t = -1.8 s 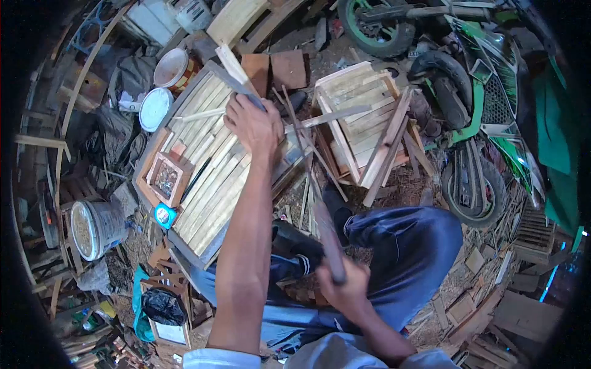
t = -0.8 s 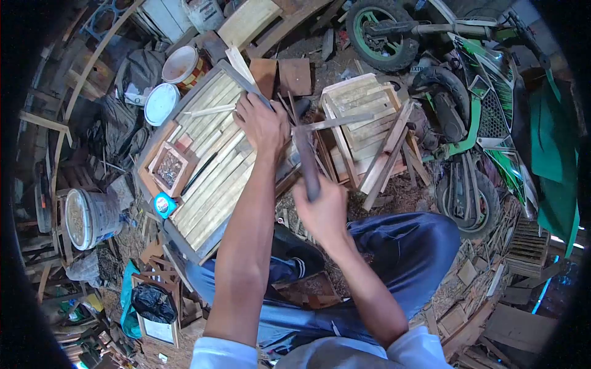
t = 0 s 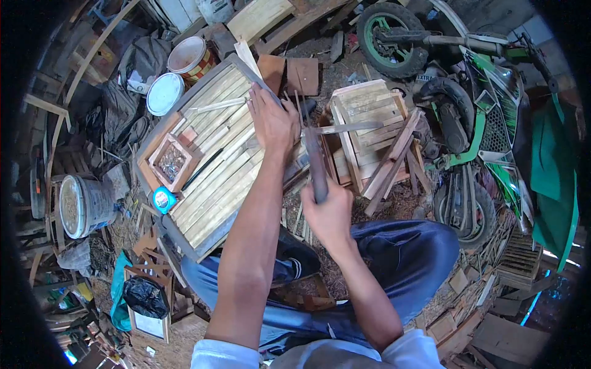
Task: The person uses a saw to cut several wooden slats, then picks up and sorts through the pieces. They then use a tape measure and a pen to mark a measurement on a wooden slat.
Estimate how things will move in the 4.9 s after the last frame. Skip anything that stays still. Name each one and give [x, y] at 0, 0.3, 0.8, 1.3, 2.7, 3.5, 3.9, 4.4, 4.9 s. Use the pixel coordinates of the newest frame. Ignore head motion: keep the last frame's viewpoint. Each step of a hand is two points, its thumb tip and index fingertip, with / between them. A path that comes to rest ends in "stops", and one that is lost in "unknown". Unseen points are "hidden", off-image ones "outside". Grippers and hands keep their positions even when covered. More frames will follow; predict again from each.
hand saw with brown handle: [312, 148] [319, 158] [310, 137] [321, 180] [327, 207] [326, 191] [325, 181] [309, 129] [319, 152]
right hand: [314, 189]/[317, 194] [312, 198]/[317, 200] [307, 184]/[313, 191] [320, 220]/[323, 219] [323, 261]/[329, 244] [325, 239]/[326, 238] [323, 232]/[325, 236] [302, 168]/[308, 175] [317, 200]/[319, 202]

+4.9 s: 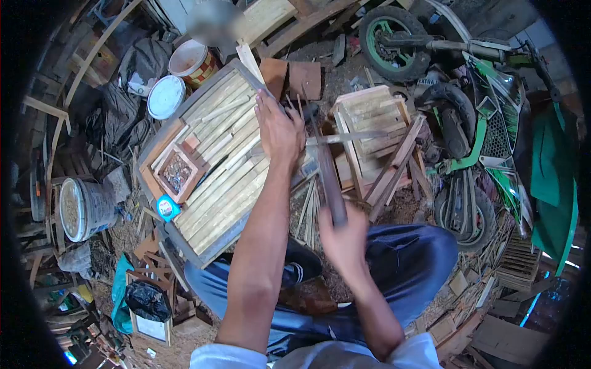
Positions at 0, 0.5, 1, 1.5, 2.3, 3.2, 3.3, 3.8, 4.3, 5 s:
hand saw with brown handle: [325, 161] [338, 228] [348, 216] [396, 114] [391, 126] stops
short flat wooden slat: [351, 137] [354, 137] hidden hidden hidden hidden hidden hidden [334, 101] [433, 181]
left hand: [289, 112]/[261, 93] [289, 111]/[261, 93] [288, 106]/[262, 89] [288, 106]/[269, 93] [299, 131]/[291, 121] [287, 95]/[286, 95] [284, 94]/[283, 95] [286, 90]/[285, 89] [308, 71]/[309, 69] [414, 138]/[386, 111]
right hand: [324, 211]/[325, 212] [333, 270]/[335, 270] [347, 264]/[347, 263] [402, 153]/[414, 151] [365, 143]/[359, 138] [294, 142]/[294, 138] [292, 136]/[292, 131] [288, 133]/[291, 130] [348, 108]/[341, 114] [452, 231]/[442, 207]

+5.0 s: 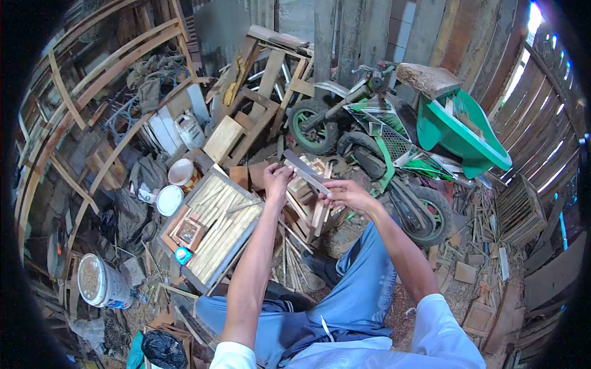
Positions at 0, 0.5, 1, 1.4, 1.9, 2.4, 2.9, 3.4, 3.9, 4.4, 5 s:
short flat wooden slat: [309, 179] [351, 199] [353, 213] hidden hidden hidden hidden hidden hidden hidden hidden
left hand: [290, 166]/[278, 162] [336, 192]/[334, 190] [346, 218]/[347, 219] [347, 213]/[349, 213] [340, 210]/[341, 206] [238, 212]/[239, 201] [277, 248]/[274, 242] [284, 266]/[280, 262] [283, 266]/[282, 263] [287, 264]/[285, 263] [284, 253]/[282, 251]
right hand: [329, 194]/[321, 187] [363, 199]/[362, 202] [358, 205]/[358, 206] [363, 208]/[361, 205] [346, 180]/[345, 176] [260, 202]/[254, 192] [275, 229]/[274, 229] [296, 265]/[292, 264] [294, 264]/[297, 262] [296, 269]/[298, 258] [288, 257]/[285, 255]

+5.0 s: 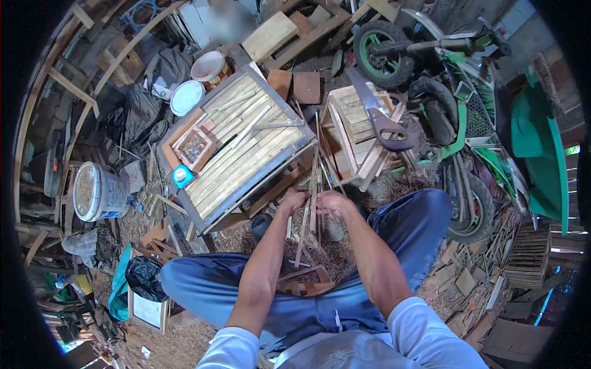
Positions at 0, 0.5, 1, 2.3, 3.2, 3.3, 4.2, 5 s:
long pale wooden slat: [315, 180] [331, 189] [342, 161] [330, 149] [330, 151] [332, 151] [340, 159] [339, 154]
long thin wooden slat: [307, 203] [318, 212] [325, 192] [319, 145] [322, 143] [320, 143] [320, 165] [312, 188]
left hand: [311, 195]/[309, 190] [327, 181]/[332, 183] [326, 205]/[332, 211] [316, 206]/[317, 198] [318, 209]/[319, 197] [317, 208]/[318, 196] [320, 199]/[320, 192] [325, 218]/[321, 206]
right hand: [315, 200]/[312, 197] [331, 206]/[324, 199] [340, 236]/[337, 212] [324, 197]/[326, 178] [335, 192]/[329, 180] [336, 193]/[329, 179] [335, 199]/[338, 183] [325, 199]/[329, 187]

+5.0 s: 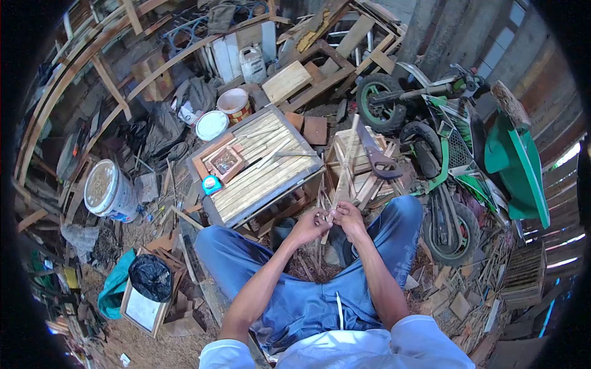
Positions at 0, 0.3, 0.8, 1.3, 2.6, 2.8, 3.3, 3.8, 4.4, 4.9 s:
long pale wooden slat: [343, 178] [335, 180] [291, 173] [281, 193] [259, 192] stops
blue and pink tape measure: [211, 184] [211, 184] [211, 184] [211, 184] [211, 184] [211, 184] [211, 185] [212, 184] [233, 223] [227, 204]
black pen: [251, 165] [251, 165] [251, 165] [251, 165] [251, 165] [251, 165] [251, 165] [251, 169] [236, 204] [231, 201]
left hand: [330, 225]/[327, 217] [297, 218]/[299, 213] [242, 219]/[244, 213] [213, 210]/[207, 211] [211, 220]/[202, 219] [212, 221]/[204, 219] [214, 192]/[200, 184] [219, 190]/[206, 174] [224, 232]/[226, 222] [207, 213]/[214, 218]
right hand: [331, 211]/[334, 203] [309, 208]/[328, 189] [282, 200]/[270, 186] [264, 202]/[259, 194] [254, 197]/[249, 191] [254, 184]/[248, 178] [251, 170]/[247, 165] [257, 165]/[260, 162] [230, 230]/[231, 214] [229, 211]/[223, 195]

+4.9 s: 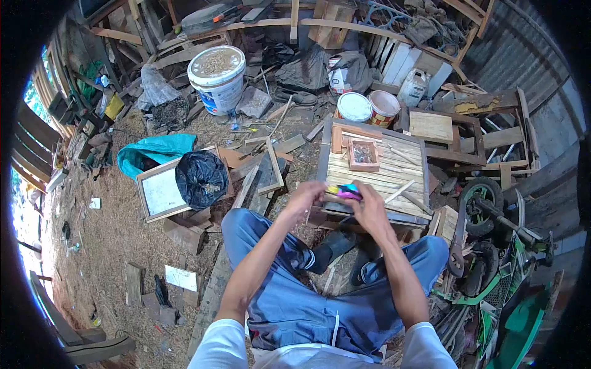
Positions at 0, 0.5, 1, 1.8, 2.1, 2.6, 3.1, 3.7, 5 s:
blue and pink tape measure: [348, 192] [380, 194] [379, 195] [381, 197] [385, 200] [385, 199] [380, 200] stops
black pen: [350, 191] [379, 186] [378, 188] [378, 191] [383, 193] [385, 191] [380, 190] stops
left hand: [326, 183]/[327, 192] [316, 180]/[312, 183] [316, 184]/[311, 189] [351, 191]/[352, 190] [350, 191]/[351, 190] [356, 194]/[353, 194] [357, 195]/[354, 193] [325, 193]/[328, 180] [314, 192]/[318, 184]
right hand: [350, 201]/[356, 184] [382, 200]/[385, 185] [381, 201]/[385, 185] [381, 203]/[386, 187] [385, 207]/[390, 191] [384, 205]/[390, 191] [377, 202]/[386, 192] stops

